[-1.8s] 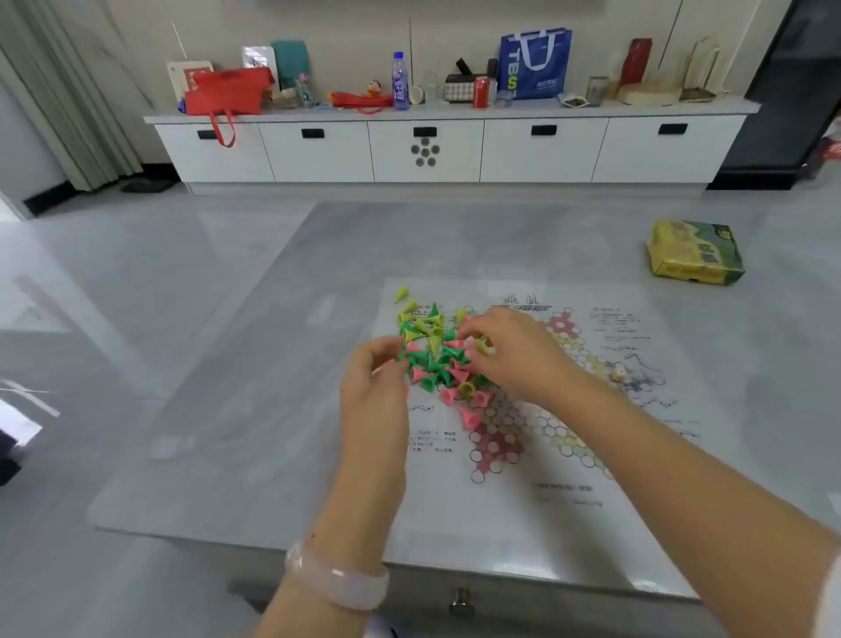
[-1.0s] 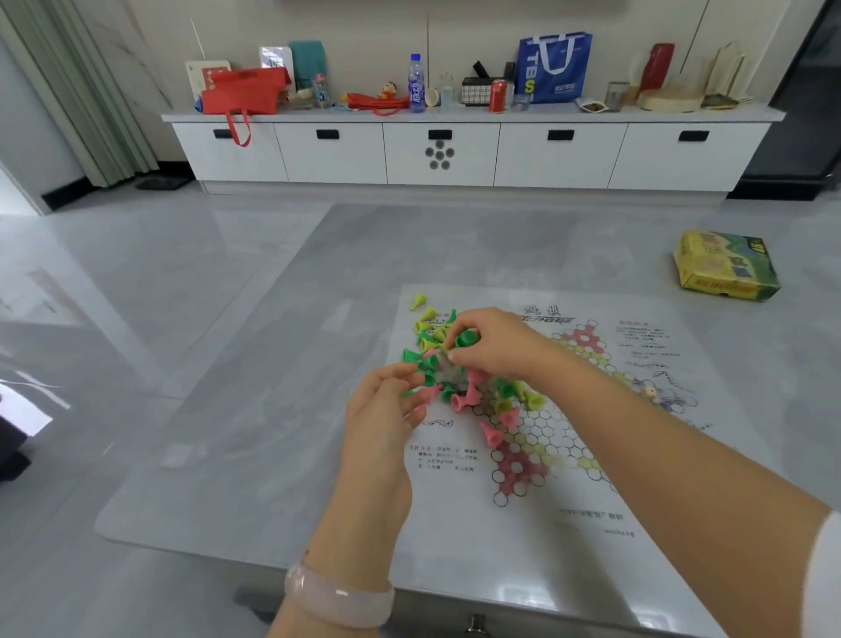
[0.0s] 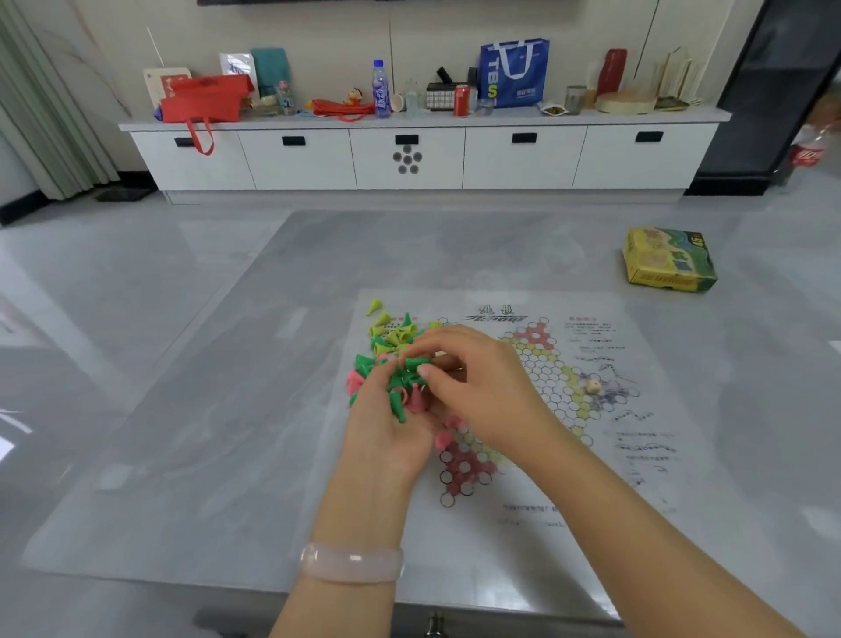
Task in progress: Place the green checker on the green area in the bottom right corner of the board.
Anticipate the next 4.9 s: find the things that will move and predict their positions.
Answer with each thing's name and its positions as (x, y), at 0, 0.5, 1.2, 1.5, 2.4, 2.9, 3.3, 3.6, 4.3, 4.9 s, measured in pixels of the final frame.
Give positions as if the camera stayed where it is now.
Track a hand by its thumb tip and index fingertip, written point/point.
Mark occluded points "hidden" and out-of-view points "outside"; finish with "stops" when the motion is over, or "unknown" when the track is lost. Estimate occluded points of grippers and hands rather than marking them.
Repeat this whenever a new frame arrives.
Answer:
green cone checker: hidden hidden hidden hidden hidden hidden (516, 404) (555, 433) (643, 496) (624, 506)
bunch of green cone checkers: (403, 385) (343, 369) (369, 388) (368, 387) (378, 399) (364, 398) (488, 434) (516, 441) (455, 434) (465, 439)
left hand: (409, 352)/(422, 340) (350, 352)/(368, 345) (380, 359)/(390, 349) (379, 360)/(389, 349) (380, 366)/(396, 358) (362, 368)/(368, 360) (502, 384)/(515, 420) (515, 406)/(532, 436) (471, 407)/(498, 403) (477, 413)/(502, 409)
right hand: (420, 365)/(396, 352) (426, 368)/(410, 364) (375, 394)/(365, 376) (366, 394)/(367, 374) (414, 390)/(417, 396) (430, 385)/(423, 382) (516, 369)/(511, 366) (525, 414)/(514, 405) (625, 497)/(628, 495) (617, 503)/(614, 497)

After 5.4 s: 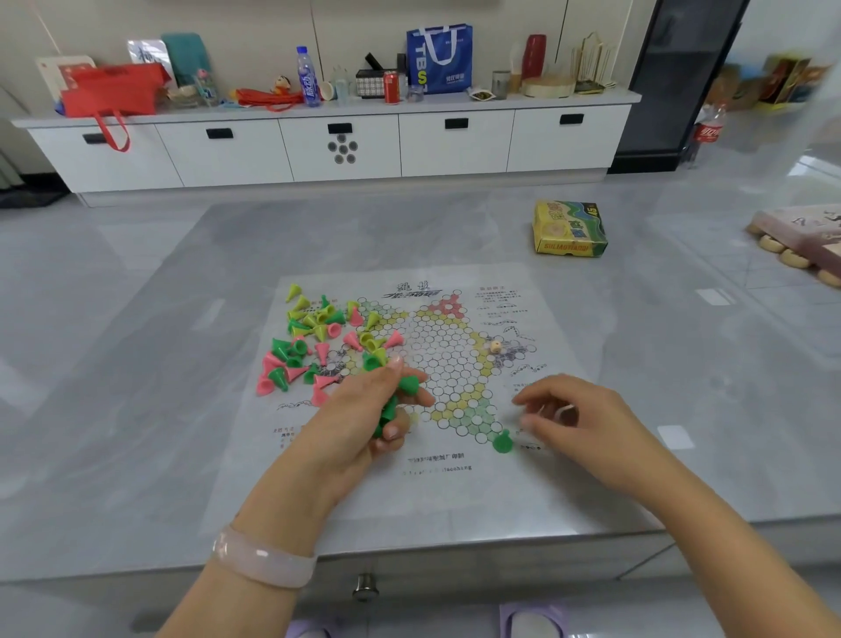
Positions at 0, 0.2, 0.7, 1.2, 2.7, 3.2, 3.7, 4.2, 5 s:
green cone checker: (410, 384) (427, 395) (460, 386) (491, 378) hidden hidden hidden hidden hidden
green cone checker: hidden hidden hidden hidden (434, 400) (423, 397) (476, 433) (483, 435) hidden
green cone checker: hidden hidden hidden (384, 443) (385, 462) (380, 468) (361, 451) (361, 451) (380, 434)
bunch of green cone checkers: (388, 413) (409, 418) (395, 398) (391, 408) (409, 423) (407, 428) (374, 417) (376, 417) hidden
left hand: (400, 359)/(428, 380) (416, 359)/(454, 389) (434, 369)/(424, 392) (403, 372)/(420, 374) (431, 375)/(450, 374) (420, 373)/(440, 399) (394, 396)/(385, 394) (395, 394)/(392, 389) (400, 386)/(405, 386)
right hand: (518, 418)/(512, 407) (476, 397)/(470, 390) (409, 408)/(425, 401) (490, 379)/(487, 375) (440, 391)/(426, 381) (427, 393)/(417, 391) (464, 411)/(467, 415) (471, 413)/(473, 417) (381, 434)/(361, 411)

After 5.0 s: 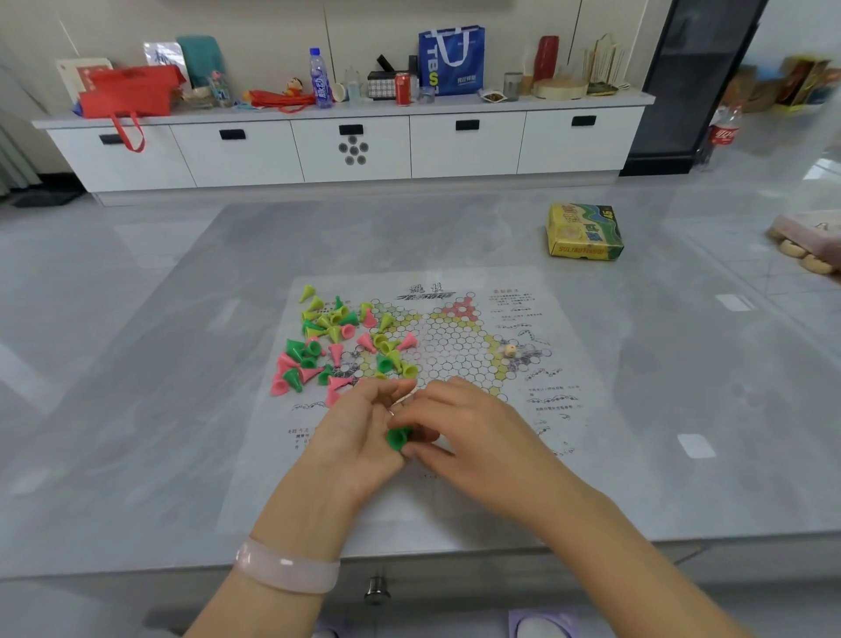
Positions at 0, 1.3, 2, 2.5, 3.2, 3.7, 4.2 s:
green cone checker: (397, 438) (508, 409) stops
green cone checker: hidden hidden (382, 365) (375, 360) (382, 362) (380, 361) (381, 327)
bunch of green cone checkers: hidden (412, 381) (336, 372) (253, 390) (277, 355) (289, 336) hidden
left hand: (416, 389)/(421, 389) (413, 365)/(426, 370) (338, 347)/(351, 348) (275, 381)/(287, 376) (315, 343)/(299, 331) (287, 340)/(281, 340) (276, 338)/(276, 335)
right hand: (398, 438)/(378, 414) (512, 404)/(497, 404) (480, 361)/(467, 349) (401, 359)/(361, 336) (381, 355)/(372, 341) (367, 352)/(368, 346) (372, 330)/(368, 326)

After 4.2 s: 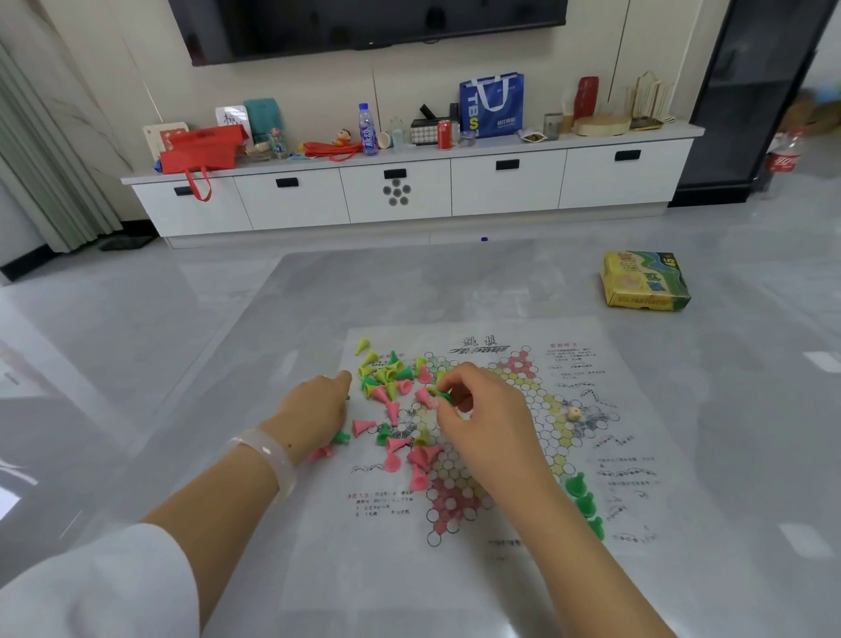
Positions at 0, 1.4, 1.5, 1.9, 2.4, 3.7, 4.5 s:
green cone checker: (445, 396) (492, 463) (497, 455) (503, 453) (570, 452) (561, 498) (564, 499)
bunch of green cone checkers: hidden (458, 462) (456, 461) (460, 470) (464, 478) (455, 474) (456, 474)
left hand: (335, 394)/(334, 389) (470, 441)/(486, 434) (461, 435)/(481, 431) (458, 432)/(487, 430) (484, 435)/(489, 447) (475, 433)/(481, 441) (479, 436)/(481, 441)
right hand: (434, 396)/(431, 393) (483, 464)/(447, 429) (489, 458)/(457, 431) (501, 457)/(471, 437) (561, 440)/(561, 441) (547, 468)/(547, 469) (551, 464)/(544, 468)

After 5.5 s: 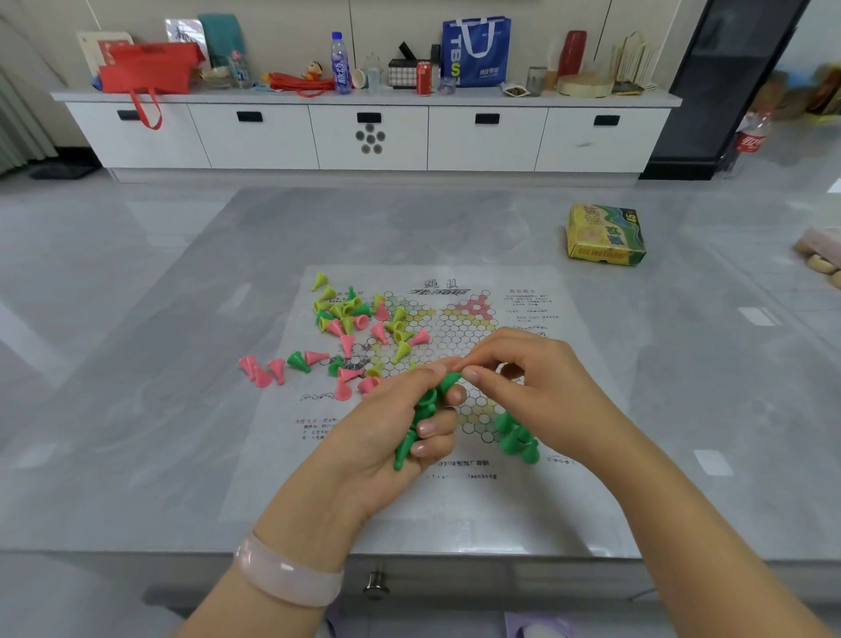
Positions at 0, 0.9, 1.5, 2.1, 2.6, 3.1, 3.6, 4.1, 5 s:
green cone checker: (449, 381) (486, 432) stops
green cone checker: hidden hidden hidden (415, 396) (446, 400) (471, 385) (529, 379) (518, 396) hidden
green cone checker: (402, 451) (390, 447) (390, 446) (391, 445) (413, 462) (406, 455) (389, 458) (389, 455) (398, 470)
bunch of green cone checkers: (424, 406) (405, 409) (404, 409) (403, 410) (429, 426) (421, 417) (411, 416) (410, 415) hidden
left hand: (448, 370)/(477, 363) (420, 380)/(434, 389) (423, 390)/(434, 387) (407, 373)/(437, 383) (443, 376)/(459, 390) (432, 370)/(456, 385) (429, 370)/(450, 377) (428, 367)/(452, 378) (462, 389)/(455, 394)
right hand: (458, 368)/(447, 372) (471, 408)/(479, 408) (472, 409)/(481, 409) (467, 375)/(466, 380) (435, 404)/(437, 393) (474, 390)/(462, 382) (529, 380)/(521, 374) (520, 393)/(512, 389) (467, 364)/(454, 364)

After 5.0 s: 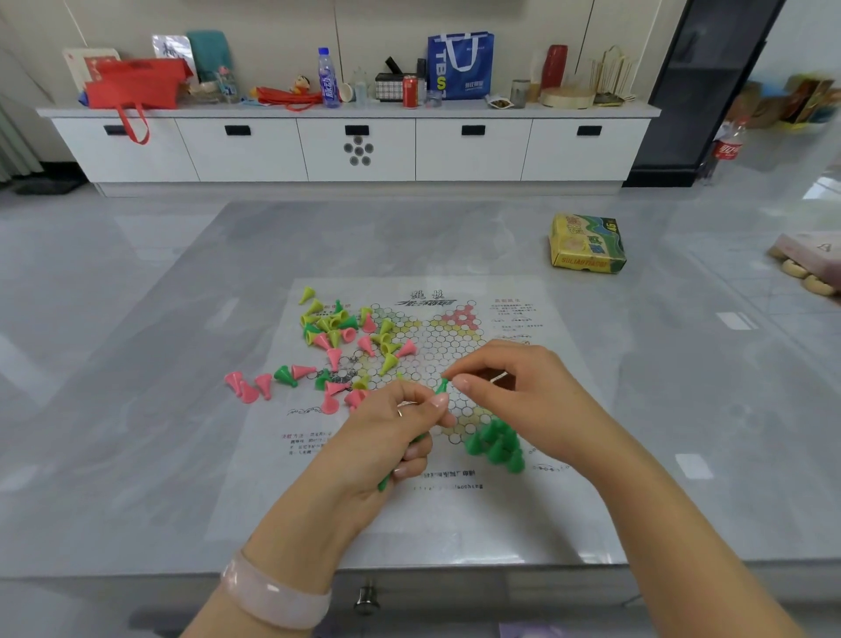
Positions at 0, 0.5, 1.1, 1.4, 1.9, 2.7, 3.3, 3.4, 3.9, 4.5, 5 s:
green cone checker: (442, 388) (452, 394) (484, 414) (485, 415) (485, 415) (485, 415) (485, 415) (485, 415) (485, 415) hidden hidden
green cone checker: hidden hidden (387, 425) (393, 419) (405, 400) (468, 385) (470, 424) stops
green cone checker: (384, 483) (388, 485) (368, 450) (370, 451) (380, 466) (385, 445) (381, 419) (384, 414) (383, 391) (292, 377) (282, 375)
left hand: (446, 400)/(439, 405) (450, 401)/(450, 399) (392, 394)/(397, 394) (405, 400)/(409, 389) (402, 367)/(420, 402) (393, 392)/(418, 398) (403, 408)/(406, 397) (404, 402)/(399, 397) (380, 374)/(394, 382) (294, 367)/(305, 361) (282, 367)/(296, 360)
right hand: (449, 375)/(437, 376) (448, 378)/(444, 386) (478, 397)/(480, 401) (481, 401)/(483, 406) (462, 372)/(445, 373) (471, 368)/(471, 376) (462, 403)/(461, 404) (461, 405)/(462, 407) (477, 366)/(465, 372) (353, 305)/(330, 286) (348, 308)/(332, 302)

